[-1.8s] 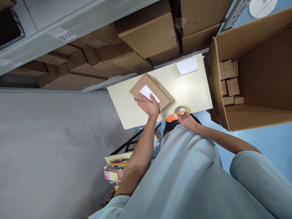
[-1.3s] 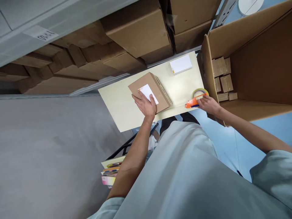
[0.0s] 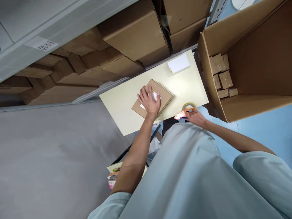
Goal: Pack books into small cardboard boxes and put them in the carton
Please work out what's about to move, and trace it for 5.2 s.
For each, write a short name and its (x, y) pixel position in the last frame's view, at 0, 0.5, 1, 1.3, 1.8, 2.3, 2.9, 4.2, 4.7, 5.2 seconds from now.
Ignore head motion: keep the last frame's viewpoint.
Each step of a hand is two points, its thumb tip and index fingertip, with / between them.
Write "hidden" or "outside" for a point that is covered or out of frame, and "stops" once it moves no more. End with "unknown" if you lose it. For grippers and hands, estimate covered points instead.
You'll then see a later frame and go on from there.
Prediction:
small cardboard box with white label: (153, 100) (154, 100) (147, 101) (146, 94) (147, 94) (151, 98) (152, 98) (153, 103) (153, 103) (153, 100)
orange and blue tape dispenser: (185, 112) (187, 83) (177, 104) (171, 108) (192, 106) (182, 87) (183, 77) outside outside outside
left hand: (159, 93)/(150, 86) (161, 94)/(152, 86) (159, 96)/(158, 88) (162, 100)/(163, 95) (164, 101)/(165, 94) (166, 107)/(168, 101) (168, 107)/(171, 101) (43, 36)/outside (67, 72)/(23, 37) (152, 110)/(148, 108)
right hand: (187, 117)/(187, 113) (185, 92)/(188, 85) (175, 111)/(178, 104) (169, 116)/(171, 109) (192, 113)/(193, 106) (182, 94)/(185, 89) (177, 85)/(186, 78) outside outside (178, 102)/(179, 99)

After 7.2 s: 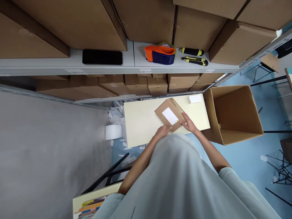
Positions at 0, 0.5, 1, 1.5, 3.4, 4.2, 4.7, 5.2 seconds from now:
small cardboard box with white label: (171, 115) (168, 118) (170, 119) (168, 120) (222, 109) (202, 105) (202, 105) hidden
left hand: (173, 128)/(169, 129) (158, 110)/(156, 106) (163, 117)/(157, 117) (162, 120)/(158, 117) (226, 102)/(226, 99) (217, 107)/(216, 105) (224, 111)/(225, 110) (183, 134)/(184, 129)
right hand: (179, 122)/(181, 112) (175, 127)/(174, 117) (172, 129)/(174, 117) (180, 119)/(185, 114) unknown

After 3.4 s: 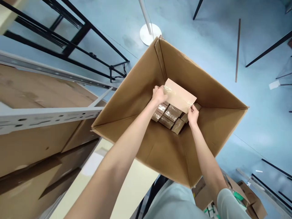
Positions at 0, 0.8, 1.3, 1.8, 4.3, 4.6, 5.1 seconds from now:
small cardboard box with white label: (179, 96) (154, 110) (154, 110) hidden hidden hidden hidden
left hand: (166, 97)/(165, 88) (161, 115)/(160, 109) (134, 192)/(140, 178) outside outside outside outside

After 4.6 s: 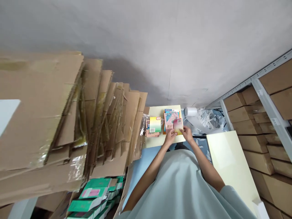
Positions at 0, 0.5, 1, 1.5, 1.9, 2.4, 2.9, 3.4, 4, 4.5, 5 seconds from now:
small yellow and pink book: (178, 126) (199, 139) (225, 150) (260, 174) (266, 177) (272, 172) (265, 163) (265, 163) (276, 187) outside (278, 188)
left hand: (178, 132)/(177, 130) (192, 141)/(191, 139) (215, 149)/(213, 146) (246, 161)/(240, 160) (250, 167)/(246, 164) (261, 165)/(255, 161) (254, 161)/(249, 158) (252, 154)/(252, 162) (266, 179)/(258, 178) (279, 196)/(272, 190) (268, 181)/(261, 176)
right hand: (179, 128)/(180, 129) (200, 143)/(198, 143) (221, 155)/(217, 153) (250, 176)/(245, 170) (256, 180)/(252, 176) (264, 177)/(260, 175) (262, 169)/(256, 166) (255, 164)/(251, 160) (265, 188)/(263, 185) (284, 200)/(273, 194) (276, 190)/(264, 185)

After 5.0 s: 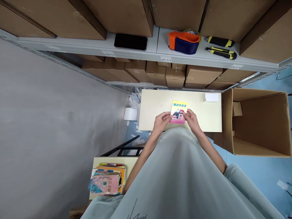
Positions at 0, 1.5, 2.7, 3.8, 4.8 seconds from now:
small yellow and pink book: (179, 113) (171, 114) (146, 104) (147, 97) (147, 97)
left hand: (173, 115)/(172, 114) (163, 114)/(164, 113) (140, 108)/(141, 106) (139, 117)/(140, 117) (151, 116)/(150, 118)
right hand: (183, 111)/(182, 110) (173, 114)/(171, 115) (144, 100)/(149, 105) (172, 117)/(174, 117) (170, 116)/(170, 117)

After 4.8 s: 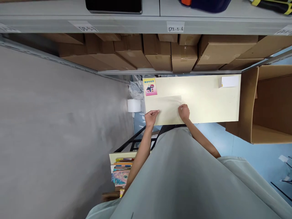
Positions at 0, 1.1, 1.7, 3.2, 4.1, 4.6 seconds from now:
translucent white foam wrap sheet: (164, 109) (193, 105) (189, 105) (187, 107) (198, 107) (193, 108)
left hand: (160, 110)/(158, 112) (196, 106)/(196, 105) (196, 106)/(197, 106) (196, 105)/(196, 105) (208, 106)/(208, 106) (199, 107)/(198, 107)
right hand: (180, 107)/(180, 108) (228, 105)/(229, 100) (219, 103)/(220, 101) (222, 100)/(219, 102) (233, 101)/(232, 104) (230, 102)/(229, 99)

